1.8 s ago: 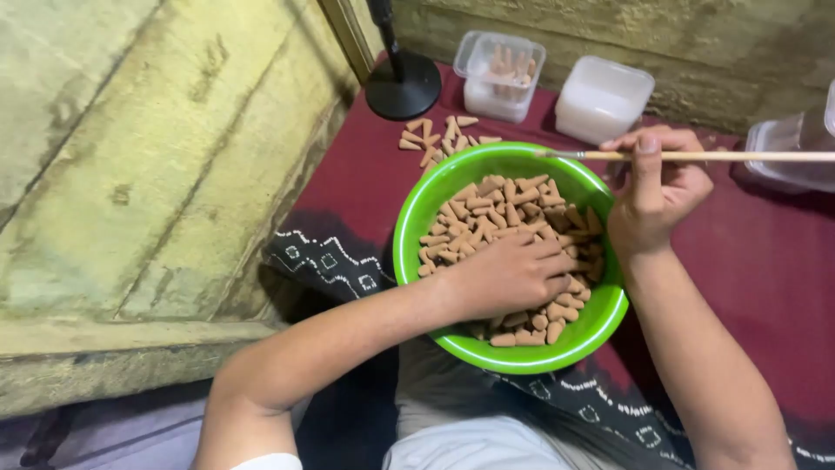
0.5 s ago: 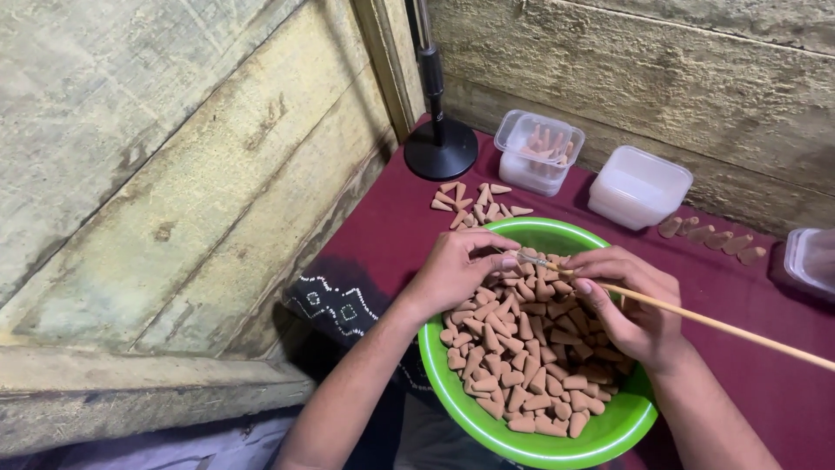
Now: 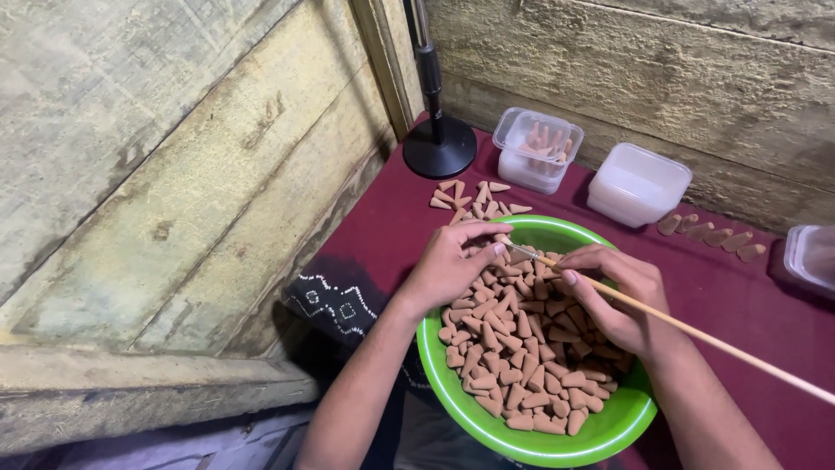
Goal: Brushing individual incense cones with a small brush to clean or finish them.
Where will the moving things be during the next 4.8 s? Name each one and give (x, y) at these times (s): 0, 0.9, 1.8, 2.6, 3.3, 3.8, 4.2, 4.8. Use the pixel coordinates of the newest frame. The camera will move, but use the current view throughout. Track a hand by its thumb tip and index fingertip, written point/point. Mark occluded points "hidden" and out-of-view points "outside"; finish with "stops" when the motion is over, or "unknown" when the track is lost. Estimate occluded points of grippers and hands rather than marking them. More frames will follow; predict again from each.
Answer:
long wooden-handled paintbrush: (672, 321) (678, 355) (669, 355) (673, 279) (678, 278) (671, 279) (678, 270) (679, 268)
left hand: (501, 248)/(508, 226) (511, 262)/(508, 226) (506, 250)/(517, 233) (495, 242)/(503, 221) (497, 241)/(507, 220) (500, 247)/(507, 210) (508, 252)/(509, 233) (508, 250)/(510, 232)
right hand: (566, 270)/(559, 269) (561, 289)/(570, 307) (564, 283)/(570, 292) (612, 261)/(617, 259) (628, 270)/(623, 269) (637, 269)/(633, 267) (651, 262)/(646, 262) (661, 263)/(654, 261)

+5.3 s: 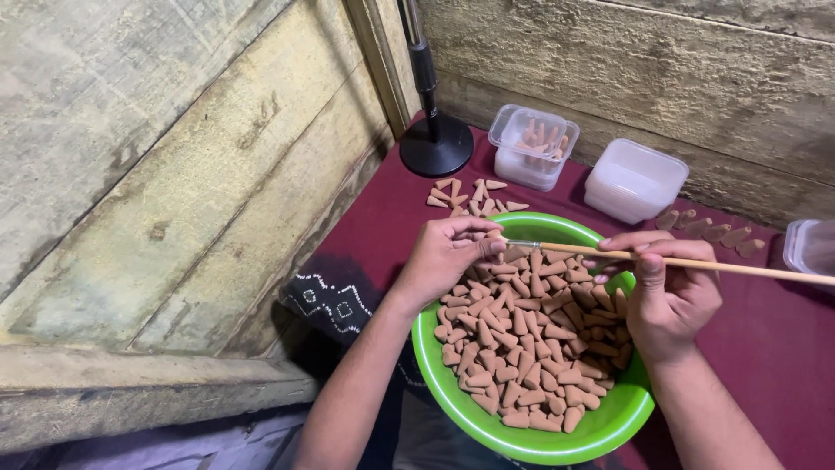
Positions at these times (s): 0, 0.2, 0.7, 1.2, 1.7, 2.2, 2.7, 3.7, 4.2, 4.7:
long wooden-handled paintbrush: (673, 261) (675, 270) (683, 286) (646, 422) (576, 453) (624, 411) (663, 363) (688, 304) (677, 317) (678, 315)
brown incense cone: (494, 238) (496, 240) (502, 253) (509, 255) (509, 254) (508, 254) (493, 253) hidden hidden hidden
left hand: (503, 246)/(504, 227) (504, 249)/(505, 232) (513, 263)/(512, 243) (520, 267)/(518, 250) (520, 266)/(521, 252) (519, 269)/(521, 249) (505, 274)/(511, 240) (512, 285)/(515, 279) (510, 267)/(517, 254) (509, 273)/(519, 254)
right hand: (648, 256)/(647, 255) (626, 263)/(629, 260) (569, 268)/(570, 258) (576, 378)/(564, 377) (540, 427)/(540, 422) (552, 381)/(546, 376) (544, 297)/(558, 302) (575, 268)/(587, 271) (568, 279)/(574, 280) (569, 280)/(574, 283)

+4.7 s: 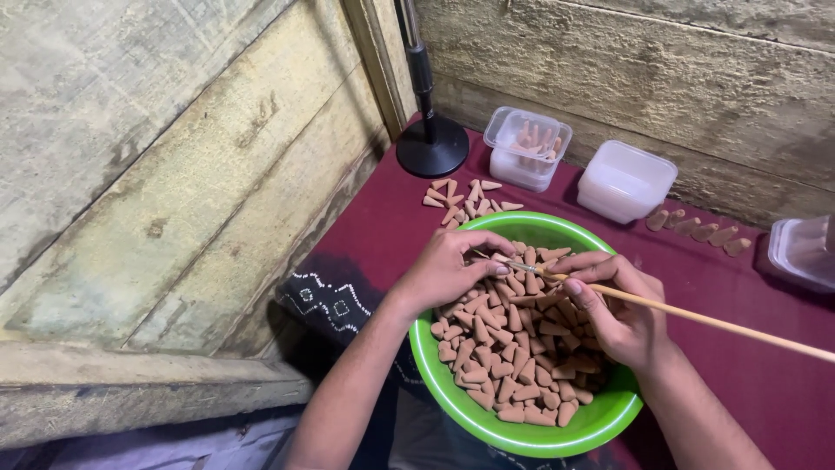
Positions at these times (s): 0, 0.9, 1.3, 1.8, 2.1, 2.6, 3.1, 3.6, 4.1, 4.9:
long wooden-handled paintbrush: (668, 308) (684, 301) (684, 304) (680, 297) (677, 307) (677, 309) (676, 328) (676, 293) (667, 331) (669, 334)
left hand: (505, 269)/(514, 251) (502, 268)/(513, 249) (502, 271)/(513, 252) (504, 267)/(511, 253) (505, 273)/(505, 250) (508, 270)/(515, 253) (504, 263)/(500, 242) (504, 274)/(496, 257) (504, 269)/(493, 253) (505, 269)/(489, 253)
right hand: (563, 275)/(568, 278) (567, 272)/(570, 275) (566, 276)/(570, 279) (580, 263)/(584, 267) (579, 273)/(584, 276) (573, 275)/(578, 278) (570, 283)/(577, 286) (565, 266)/(575, 266) (558, 277)/(568, 284) (558, 279)/(571, 294)

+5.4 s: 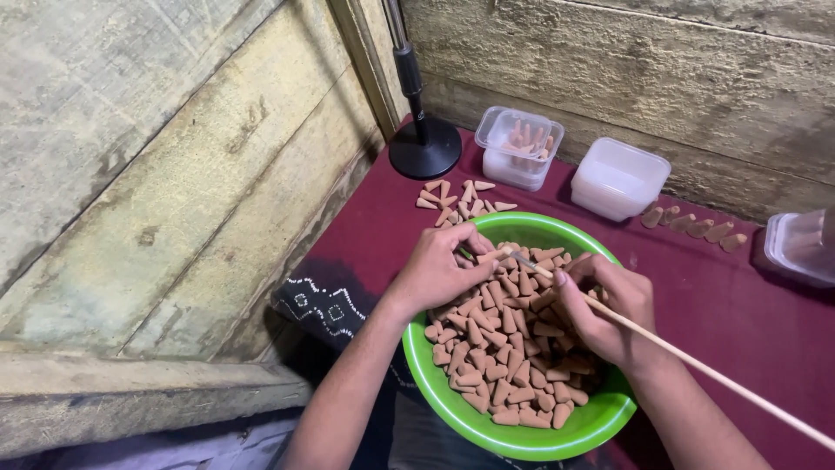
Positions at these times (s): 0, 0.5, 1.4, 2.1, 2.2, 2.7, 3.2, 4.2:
long wooden-handled paintbrush: (668, 347) (661, 347) (656, 349) (654, 340) (651, 345) (644, 350) stops
left hand: (494, 269)/(481, 257) (492, 262)/(482, 251) (497, 260)/(503, 229) (496, 255)/(500, 227) (497, 254)/(502, 225) (495, 251)/(501, 226) (496, 250)/(500, 223) (479, 240)/(499, 226)
right hand: (554, 272)/(565, 288) (549, 282)/(561, 293) (549, 276)/(559, 286) (555, 273)/(559, 273) (550, 275)/(553, 281) (541, 280)/(545, 284) (551, 274)/(554, 278) (548, 276)/(549, 276)

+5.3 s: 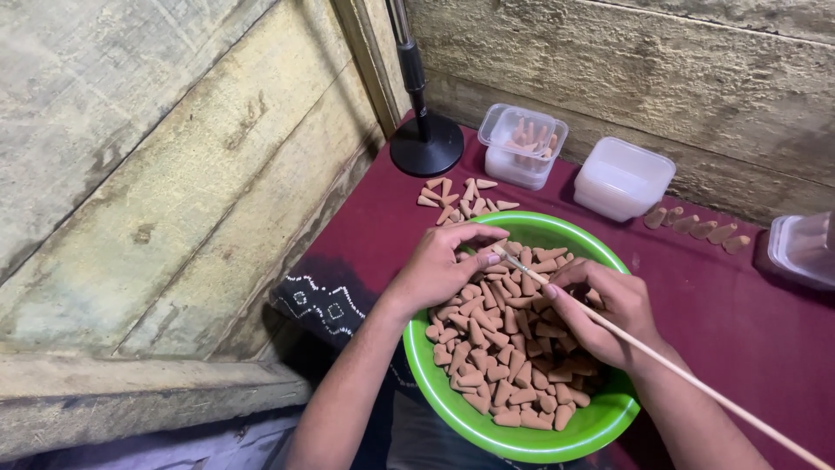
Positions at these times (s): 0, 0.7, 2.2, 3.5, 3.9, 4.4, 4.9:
long wooden-handled paintbrush: (655, 355) (649, 363) (634, 353) (579, 341) (593, 347) (596, 356) (594, 345)
brown incense cone: (494, 248) (489, 253) (495, 243) (441, 249) (451, 246) stops
left hand: (497, 256)/(507, 231) (488, 264)/(502, 235) (482, 241)/(503, 230) (434, 249)/(456, 233) (439, 243)/(468, 231) stops
right hand: (548, 283)/(553, 286) (538, 294)/(542, 298) (542, 289)/(545, 290) (490, 285)/(497, 286) (494, 284)/(497, 283) (489, 295)/(492, 294) (500, 276)/(502, 275)

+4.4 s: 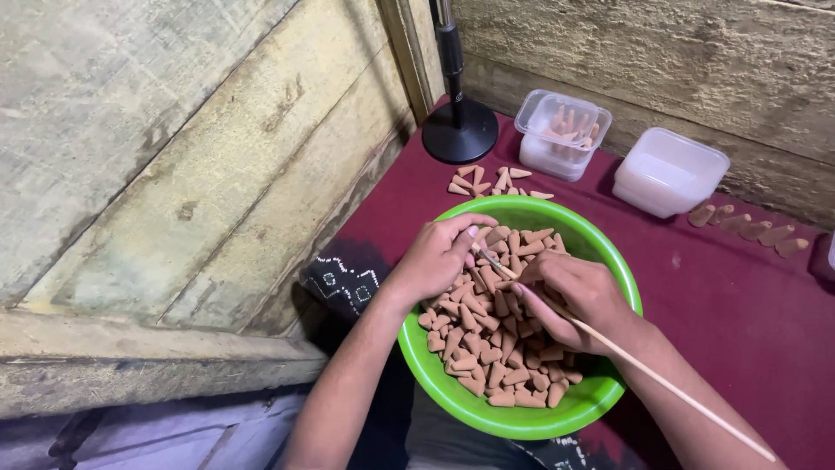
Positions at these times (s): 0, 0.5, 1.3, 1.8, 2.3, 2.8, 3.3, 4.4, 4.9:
long wooden-handled paintbrush: (624, 354) (623, 343) (631, 336) (625, 336) (631, 334) (629, 338) (621, 344) (623, 338) (630, 334)
right hand: (515, 286)/(518, 285) (528, 268)/(529, 267) (524, 273)/(528, 275) (517, 277)/(523, 279) (530, 265)/(532, 263) (524, 272)/(526, 273) (518, 283)/(522, 286) (521, 276)/(523, 277) (530, 266)/(532, 267)

